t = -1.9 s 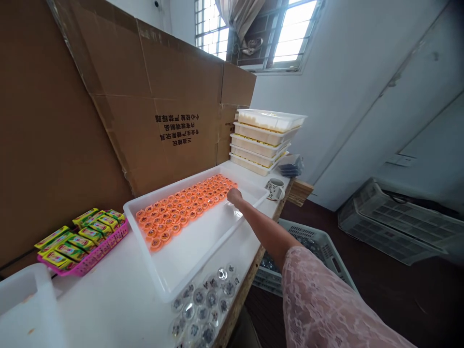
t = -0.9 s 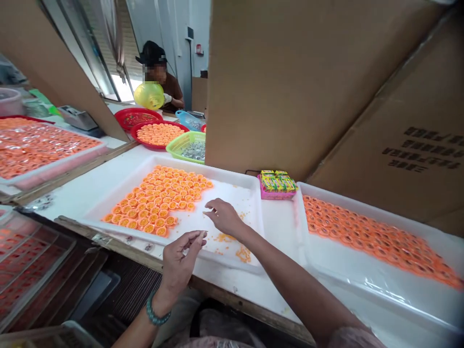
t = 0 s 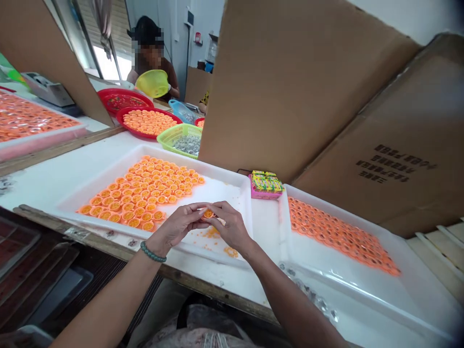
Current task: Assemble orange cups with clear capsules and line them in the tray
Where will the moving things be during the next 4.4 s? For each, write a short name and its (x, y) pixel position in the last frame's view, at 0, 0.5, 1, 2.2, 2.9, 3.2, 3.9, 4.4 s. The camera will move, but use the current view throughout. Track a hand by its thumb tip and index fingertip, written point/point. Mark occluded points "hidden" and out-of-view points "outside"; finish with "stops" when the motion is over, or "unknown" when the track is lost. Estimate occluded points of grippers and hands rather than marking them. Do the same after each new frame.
orange cup: (208, 214) (224, 215) (222, 215) (225, 226) (223, 223) (223, 220) (225, 221) (224, 216)
clear capsule: hidden hidden hidden (270, 259) (246, 225) (237, 219) (236, 222) (226, 216)
left hand: (207, 211)/(213, 205) (224, 215)/(223, 208) (222, 216)/(221, 209) (229, 228)/(228, 220) (227, 224)/(227, 218) (227, 223)/(227, 215) (227, 223)/(229, 216) (224, 216)/(226, 210)
right hand: (209, 218)/(203, 206) (236, 228)/(230, 211) (239, 232)/(233, 217) (271, 260)/(266, 252) (248, 227)/(248, 218) (242, 220)/(241, 216) (239, 222)/(237, 219) (233, 215)/(232, 213)

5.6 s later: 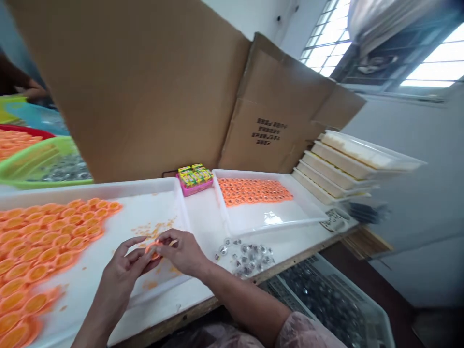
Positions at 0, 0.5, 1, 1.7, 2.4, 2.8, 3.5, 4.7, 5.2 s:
orange cup: (153, 250) (237, 206) (231, 212) hidden hidden hidden hidden hidden hidden
orange cup: (115, 206) (115, 206) (115, 206) (111, 207) (138, 247) (142, 252) (136, 251) (147, 249) (144, 249)
right hand: (153, 250)/(153, 245) (233, 203)/(237, 205) (231, 202)/(232, 206) (114, 211)/(110, 206) (142, 252)/(128, 244) (149, 255)/(139, 249) (168, 251)/(165, 255) (215, 273)/(215, 273) (213, 279)/(211, 281)

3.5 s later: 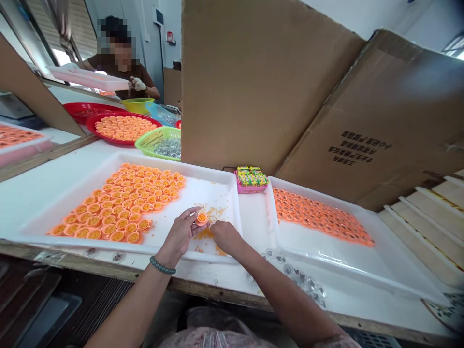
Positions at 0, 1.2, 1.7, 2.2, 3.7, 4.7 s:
orange cup: (202, 218) (206, 221) (204, 220) (206, 222) (209, 223) (210, 226)
clear capsule: hidden (251, 274) (246, 265) (233, 228) (209, 219) hidden
left hand: (201, 212)/(202, 209) (211, 218)/(207, 214) (209, 218)/(205, 216) (208, 215)/(208, 215) (210, 217)/(214, 215) (217, 229)/(211, 211)
right hand: (218, 231)/(214, 234) (255, 273)/(255, 273) (251, 278)/(248, 278) (237, 228)/(232, 231) (212, 217)/(209, 215) (215, 224)/(214, 224)

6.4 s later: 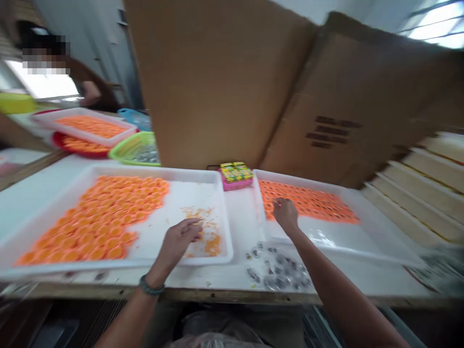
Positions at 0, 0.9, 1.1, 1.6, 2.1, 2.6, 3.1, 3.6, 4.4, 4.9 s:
orange cup: hidden hidden (144, 236) (155, 231) (172, 217) (181, 217) (188, 219) (187, 219) (188, 220) (192, 227)
left hand: (200, 226)/(200, 223) (133, 237)/(147, 238) (114, 229)/(122, 226) (129, 238)/(137, 235) (171, 216)/(175, 207) (183, 215)/(182, 209) (188, 218)/(187, 215) (186, 218)/(189, 211) (186, 219)/(188, 213) (191, 224)/(195, 219)

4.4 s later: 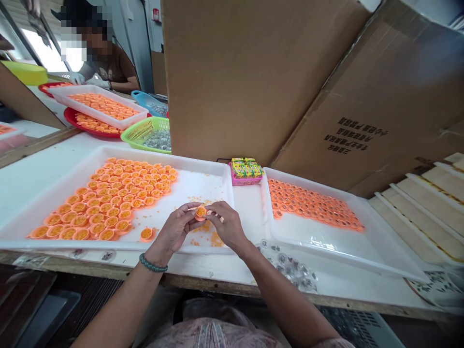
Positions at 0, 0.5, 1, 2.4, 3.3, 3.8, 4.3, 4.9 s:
clear capsule: hidden hidden hidden (251, 246) (248, 232) (212, 210) (215, 213) (207, 211)
left hand: (200, 211)/(201, 204) (204, 216)/(209, 212) (205, 214)/(206, 212) (211, 219)/(208, 212) (211, 220)/(207, 212) (208, 214)/(209, 208) (209, 216)/(206, 206) (208, 217)/(208, 204)
right hand: (209, 216)/(205, 208) (212, 218)/(204, 216) (214, 219)/(212, 222) (249, 253)/(250, 247) (249, 233)/(247, 222) (215, 211)/(215, 207) (219, 210)/(221, 211) (212, 211)/(214, 214)

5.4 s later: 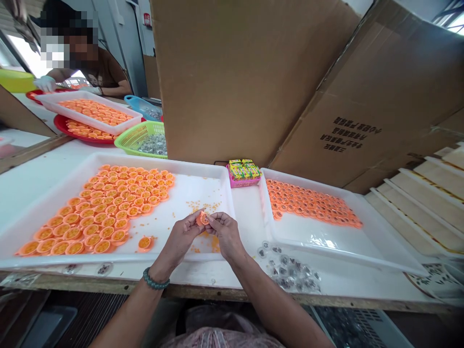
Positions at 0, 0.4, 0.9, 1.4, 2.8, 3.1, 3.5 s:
orange cup: (203, 219) (200, 220) (205, 219) (201, 223) (284, 216) stops
left hand: (206, 225)/(206, 210) (207, 224)/(208, 215) (206, 222)/(206, 210) (210, 228)/(212, 215) (218, 229)/(213, 219) (192, 220)/(196, 219) (100, 220)/(105, 220)
right hand: (208, 216)/(210, 219) (206, 218)/(208, 220) (210, 224)/(208, 214) (211, 230)/(202, 219) unknown

